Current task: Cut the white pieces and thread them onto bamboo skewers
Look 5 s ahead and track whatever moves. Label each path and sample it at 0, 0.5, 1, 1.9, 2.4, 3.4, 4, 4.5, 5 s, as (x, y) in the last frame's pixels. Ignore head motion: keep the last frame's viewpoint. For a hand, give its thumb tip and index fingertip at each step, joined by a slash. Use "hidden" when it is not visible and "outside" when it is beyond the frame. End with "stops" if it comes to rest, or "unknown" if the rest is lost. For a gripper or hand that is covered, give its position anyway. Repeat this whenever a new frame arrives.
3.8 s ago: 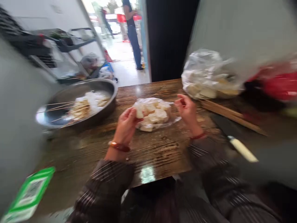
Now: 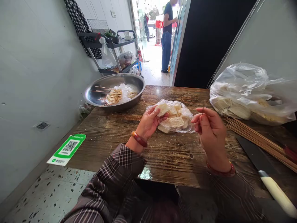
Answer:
bamboo skewer: (201, 126) (181, 130) (178, 130) (179, 129) stops
white bun slice: (162, 109) (162, 109) (163, 110) (167, 111) (168, 112) (171, 115) (172, 116) (173, 117) (174, 118)
left hand: (162, 108)/(161, 107) (162, 108)/(161, 107) (165, 111)/(163, 108) (169, 114)/(165, 109) (164, 109)/(166, 107) (168, 113)/(172, 107) (171, 115)/(174, 110) (173, 116)/(176, 111) (173, 116)/(175, 111)
right hand: (201, 117)/(197, 110) (177, 128)/(171, 124) (174, 129)/(168, 122) (175, 128)/(170, 122) (175, 127)/(170, 120) (178, 129)/(173, 124) (178, 128)/(173, 125) (177, 128)/(172, 127) (177, 128)/(175, 131)

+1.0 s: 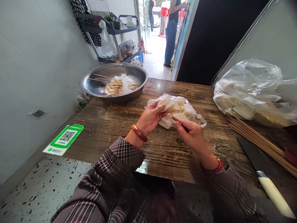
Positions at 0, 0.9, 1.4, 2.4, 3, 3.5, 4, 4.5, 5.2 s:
white bun slice: (166, 104) (170, 106) (171, 107) (174, 110) (176, 111) (177, 112) (178, 113) (176, 113) (178, 114)
left hand: (168, 105)/(166, 102) (173, 109)/(168, 103) (167, 103)/(170, 101) (172, 107)/(176, 101) (176, 109)/(178, 104) (177, 111)/(180, 106) (178, 111)/(179, 106) (176, 110)/(178, 106) (179, 112)/(182, 110)
right hand: (176, 125)/(170, 117) (177, 124)/(172, 117) (178, 122)/(172, 115) (180, 125)/(175, 120) (180, 124)/(175, 120) (180, 124)/(175, 123) (180, 124)/(176, 127) (180, 125)/(176, 127) (181, 123)/(180, 128)

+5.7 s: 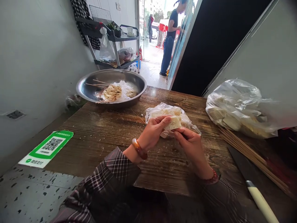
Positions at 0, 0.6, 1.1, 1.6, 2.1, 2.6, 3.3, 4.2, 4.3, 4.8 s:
bamboo skewer: (176, 133) (174, 129) (191, 122) (190, 122) (185, 126) (182, 127) (173, 134) (173, 133) stops
white bun slice: (172, 123) (172, 122) (190, 112) (188, 113) (181, 117) (179, 118) (168, 127) stops
white bun slice: hidden hidden hidden (174, 122) (161, 112) (165, 114) (156, 109) (158, 110) (159, 110) (162, 112)
left hand: (172, 117)/(176, 117) (174, 118)/(175, 118) (173, 126)/(173, 121) (173, 126)/(172, 123) (163, 114)/(161, 109) (171, 118)/(164, 112) (157, 109)/(155, 108) (160, 109)/(155, 109) (161, 110)/(155, 109) (165, 113)/(158, 110)
right hand: (174, 133)/(170, 133) (175, 132)/(170, 128) (192, 124)/(188, 119) (191, 124)/(186, 120) (185, 128)/(182, 124) (183, 129)/(179, 126) (174, 137)/(170, 133) stops

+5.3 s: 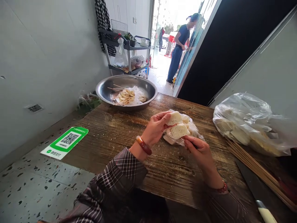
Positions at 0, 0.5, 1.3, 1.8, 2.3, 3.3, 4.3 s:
white bun slice: (180, 131) (185, 132) (185, 132) (184, 130) (182, 131) (185, 133) (185, 134)
white bun slice: (174, 118) (178, 120) (178, 121) (178, 120) (178, 120) (180, 124) (182, 124)
left hand: (172, 114)/(174, 114) (181, 121)/(180, 117) (181, 120)/(180, 118) (183, 128)/(178, 119) (178, 118)/(179, 117) (184, 123)/(185, 128) (183, 122)/(185, 119)
right hand: (184, 142)/(181, 138) (189, 141)/(186, 141) (188, 140)/(185, 138) (188, 138)/(184, 136) (187, 139)/(183, 138) (188, 139)/(186, 143) (187, 139)/(187, 145)

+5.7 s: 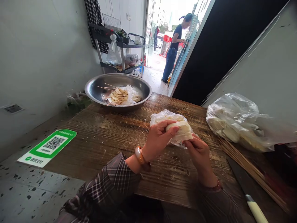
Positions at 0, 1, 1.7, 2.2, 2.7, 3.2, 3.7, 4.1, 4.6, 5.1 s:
bamboo skewer: (186, 141) (186, 140) (185, 141) (183, 142) (178, 139) (176, 139) (175, 139) (180, 136) (195, 130) (190, 131)
white bun slice: (183, 136) (183, 135) (183, 136) (181, 136) (174, 131) (172, 132) (172, 130) (177, 129) (195, 122) (190, 124)
white bun slice: (179, 127) (180, 127) (179, 128) (177, 127) (171, 121) (170, 122) (170, 122) (175, 119) (196, 111) (189, 113)
left hand: (179, 127)/(179, 125) (178, 126)/(179, 124) (179, 127)/(181, 126) (179, 126)/(179, 127) (167, 114)/(172, 115) (173, 119)/(173, 117) (174, 119)/(172, 118) (171, 115)/(173, 116) (169, 119)/(166, 123) (162, 127)/(163, 122)
right hand: (184, 139)/(183, 147) (184, 140)/(182, 147) (183, 140)/(182, 147) (180, 141)/(181, 148) (178, 141)/(173, 138) (176, 140)/(171, 138) (176, 140)/(170, 139) (181, 137)/(176, 137) (196, 132)/(190, 130) (192, 131)/(185, 131)

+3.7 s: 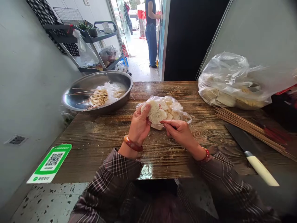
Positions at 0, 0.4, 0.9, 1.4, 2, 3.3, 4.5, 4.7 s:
bamboo skewer: (163, 123) (168, 119) (181, 108) (177, 111) (176, 111) (166, 124) stops
white bun slice: (158, 116) (163, 113) (180, 101) (175, 104) (174, 105) (160, 119) stops
white bun slice: (150, 109) (157, 104) (177, 89) (171, 94) (169, 94) (153, 113) (156, 112) (154, 113)
white bun slice: hidden hidden hidden (151, 111) (150, 107) (143, 104) (147, 105) (144, 106)
left hand: (152, 104)/(154, 104) (148, 102)/(154, 101) (151, 106)/(151, 111) (151, 116)/(152, 111) (154, 111)/(150, 104) (141, 103)/(141, 101) (147, 106)/(146, 103) (140, 102)/(142, 100)
right hand: (164, 124)/(159, 125) (168, 120)/(164, 121) (182, 110)/(177, 110) (177, 111)/(173, 113) (176, 113)/(172, 114) (165, 126)/(164, 127) (164, 125)/(164, 129) (164, 125)/(164, 129)

